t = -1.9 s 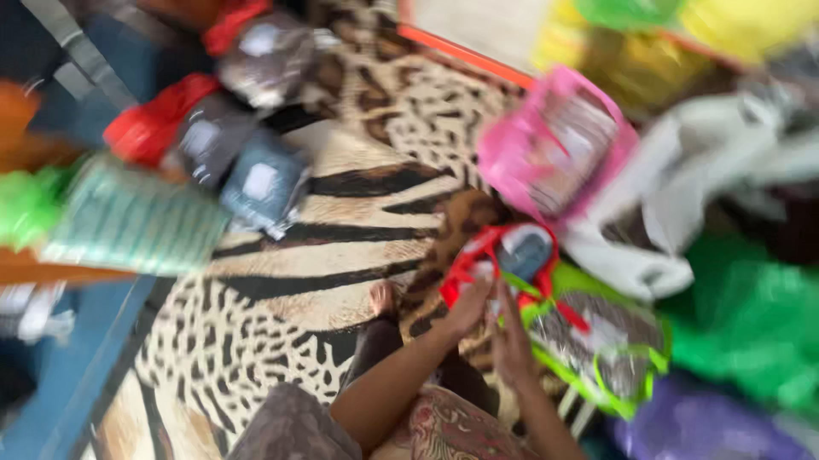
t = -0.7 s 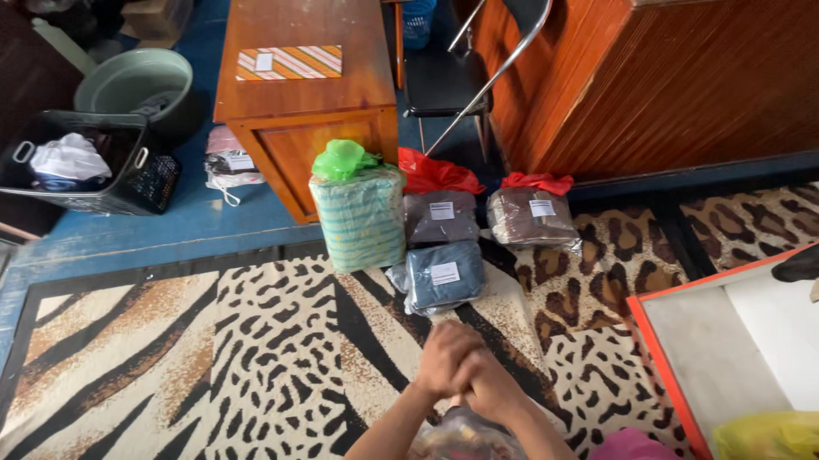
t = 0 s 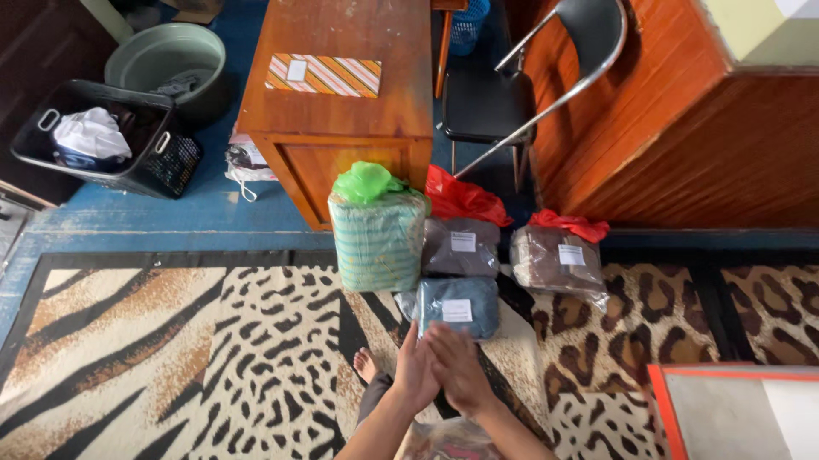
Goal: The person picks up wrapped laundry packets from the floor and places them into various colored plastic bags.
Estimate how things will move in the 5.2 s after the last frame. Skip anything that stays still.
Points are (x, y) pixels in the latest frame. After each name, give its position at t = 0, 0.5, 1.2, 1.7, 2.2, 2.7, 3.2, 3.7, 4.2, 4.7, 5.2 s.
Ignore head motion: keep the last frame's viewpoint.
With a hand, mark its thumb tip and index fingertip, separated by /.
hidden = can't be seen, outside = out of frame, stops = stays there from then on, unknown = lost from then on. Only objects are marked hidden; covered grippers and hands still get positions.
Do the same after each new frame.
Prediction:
light green translucent plastic bag: (367, 183) (367, 183) (367, 183) (376, 176) (337, 170) (280, 192) (286, 201) (294, 229) (301, 210) (292, 223) (267, 186)
left hand: (418, 327)/(448, 328) (407, 252)/(407, 239) (296, 301)/(287, 305) (349, 257)/(346, 258) (325, 220)/(329, 221) (274, 241)/(285, 245) (307, 225)/(313, 232) (322, 248)/(318, 254) (288, 249)/(289, 254) (292, 270)/(297, 258) (226, 255)/(226, 245)
right hand: (435, 373)/(427, 347) (422, 265)/(399, 267) (392, 222)/(391, 217) (380, 211)/(385, 212) (326, 224)/(327, 224) (320, 219)/(320, 203) (309, 235)/(314, 233) (333, 237)/(329, 233) (374, 210)/(378, 211) (349, 237)/(338, 230) (366, 188)/(357, 178)

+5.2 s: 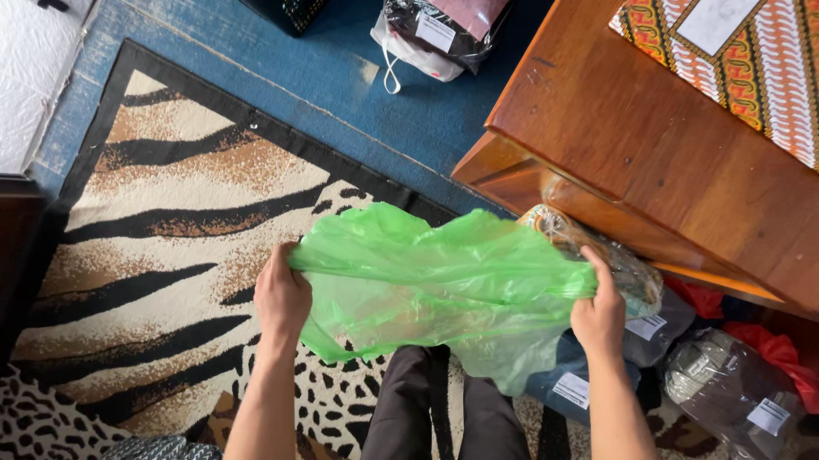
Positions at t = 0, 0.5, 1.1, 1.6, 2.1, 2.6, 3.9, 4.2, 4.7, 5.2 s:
light green translucent plastic bag: (438, 284) (392, 349) (384, 267) (377, 334) (416, 292) (427, 267) (419, 248) (415, 251) (411, 261) (390, 271)
wrapped teal striped laundry packet: (601, 268) (601, 268) (601, 268) (601, 268) (601, 268) (571, 264) (561, 287) (557, 295) (562, 321) (570, 344)
left hand: (291, 271)/(293, 248) (281, 362)/(276, 349) (269, 348)/(266, 337) (299, 328)/(290, 329) (313, 321)/(333, 299) (367, 308)/(337, 272) (375, 302)/(364, 257) (355, 295)/(363, 271) (359, 306)/(351, 247) (363, 308)/(361, 250)
right hand: (580, 290)/(575, 257) (506, 343)/(490, 324) (501, 335)/(480, 310) (470, 319)/(452, 299) (541, 264)/(530, 258) (534, 262)/(549, 235) (564, 339)/(577, 262) (559, 328)/(571, 270) (561, 353)/(565, 318) (591, 412)/(588, 366)

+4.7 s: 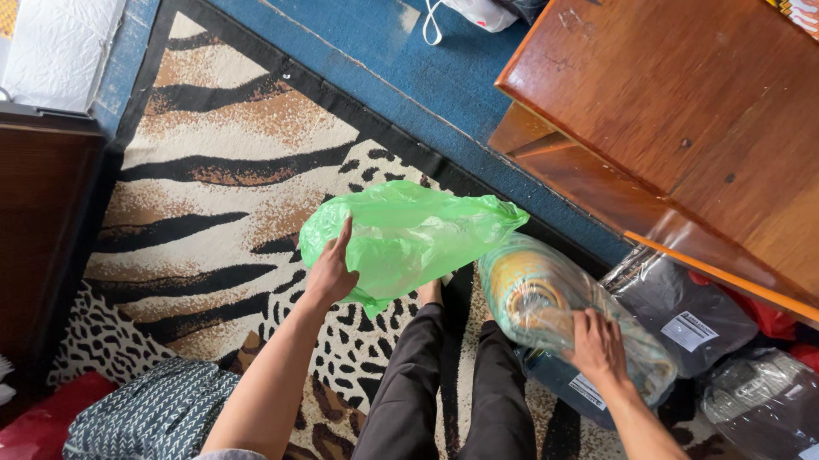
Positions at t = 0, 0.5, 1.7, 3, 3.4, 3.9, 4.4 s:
light green translucent plastic bag: (403, 240) (376, 250) (383, 260) (294, 160) (255, 162) (255, 162) (288, 226)
wrapped teal striped laundry packet: (569, 319) (555, 369) outside (191, 200) (113, 206) (154, 224) (231, 218)
left hand: (350, 277)/(345, 215) (354, 280)/(356, 219) (462, 325)/(507, 276) (309, 243)/(303, 229) (360, 290)/(357, 285) (381, 272)/(384, 272) (400, 254)/(403, 251)
right hand: (566, 348)/(576, 313) (581, 427)/(586, 380) outside (356, 263)/(342, 232) (324, 230)/(313, 194) (286, 190)/(281, 153) (311, 212)/(295, 160)

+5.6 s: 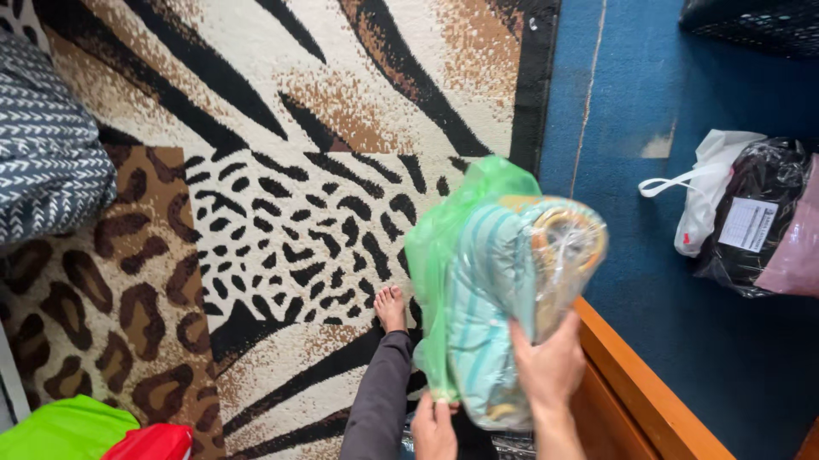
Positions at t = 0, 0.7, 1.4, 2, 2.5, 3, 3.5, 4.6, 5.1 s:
light green translucent plastic bag: (442, 249) (384, 257) (333, 253) (383, 347) (371, 353) (364, 328) (393, 299) (377, 284) (397, 245)
wrapped teal striped laundry packet: (518, 300) (448, 308) (421, 305) (437, 365) (409, 349) (410, 340) (435, 306) (423, 284) (431, 219)
left hand: (438, 395)/(446, 390) (396, 375)/(417, 362) (390, 374)/(387, 372) (309, 377)/(315, 368) (332, 359)/(308, 347) (330, 371)/(325, 374) (316, 303)/(320, 295) (326, 288)/(305, 273) (339, 288)/(340, 249)
right hand: (510, 320)/(559, 306) (486, 288)/(501, 275) (413, 221)/(431, 211) (594, 372)/(596, 383) (552, 390)/(548, 400) (550, 362)/(545, 371) (556, 332)/(552, 342) (502, 321)/(528, 283) (486, 257)/(509, 232)

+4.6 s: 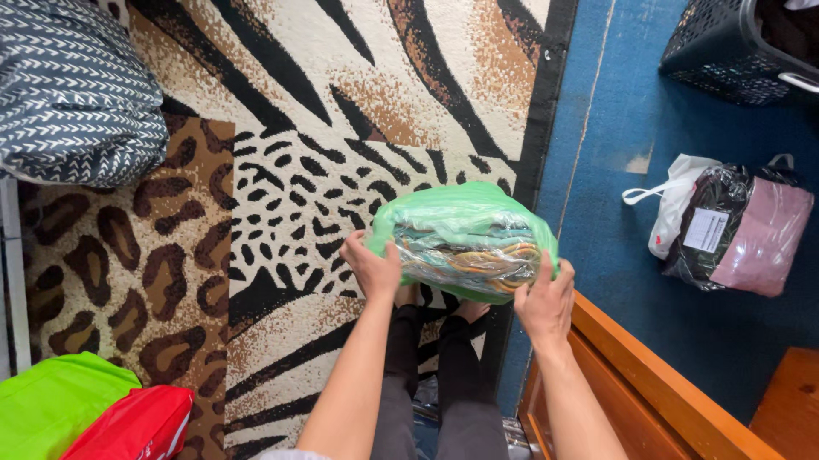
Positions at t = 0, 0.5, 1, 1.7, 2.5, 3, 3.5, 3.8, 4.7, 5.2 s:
light green translucent plastic bag: (461, 224) (468, 203) (461, 214) (454, 377) outside (324, 457) (155, 428) (49, 444) outside outside
wrapped teal striped laundry packet: (463, 249) (471, 199) (468, 205) (461, 385) outside outside (177, 430) (43, 433) outside outside
left hand: (382, 249)/(365, 236) (392, 250)/(395, 219) (388, 257)/(388, 265) (379, 358)/(377, 367) outside outside outside/(177, 455) outside outside outside
right hand: (524, 281)/(547, 251) (512, 233)/(531, 215) (543, 185)/(559, 187) (559, 381)/(554, 397) outside (381, 417)/(392, 404) (152, 400)/(172, 382) (39, 370)/(55, 351) outside outside

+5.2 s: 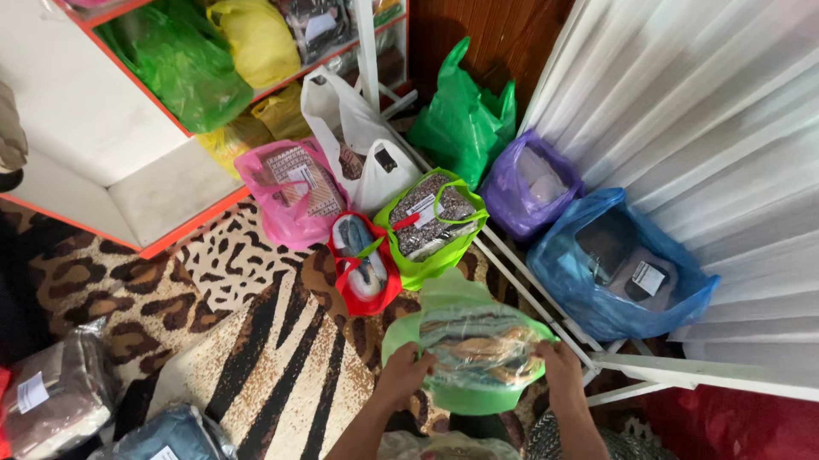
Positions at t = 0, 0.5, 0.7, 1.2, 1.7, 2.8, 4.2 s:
light green translucent plastic bag: (467, 342) (477, 314) (481, 301) (492, 286) (492, 275) (499, 288) (509, 275)
wrapped teal striped laundry packet: (476, 349) (479, 314) (485, 303) (495, 288) (492, 277) (499, 290) (515, 286)
left hand: (432, 359)/(424, 365) (448, 335)/(436, 341) (457, 334)/(442, 339) (450, 307)/(443, 313) (455, 306)/(447, 311) (455, 350)/(455, 358) (473, 256)/(472, 219)
right hand: (542, 344)/(537, 347) (533, 313)/(529, 320) (539, 304)/(537, 308) (542, 287)/(549, 289) (554, 287)/(560, 278) (560, 299)/(567, 308) (514, 300)/(516, 277)

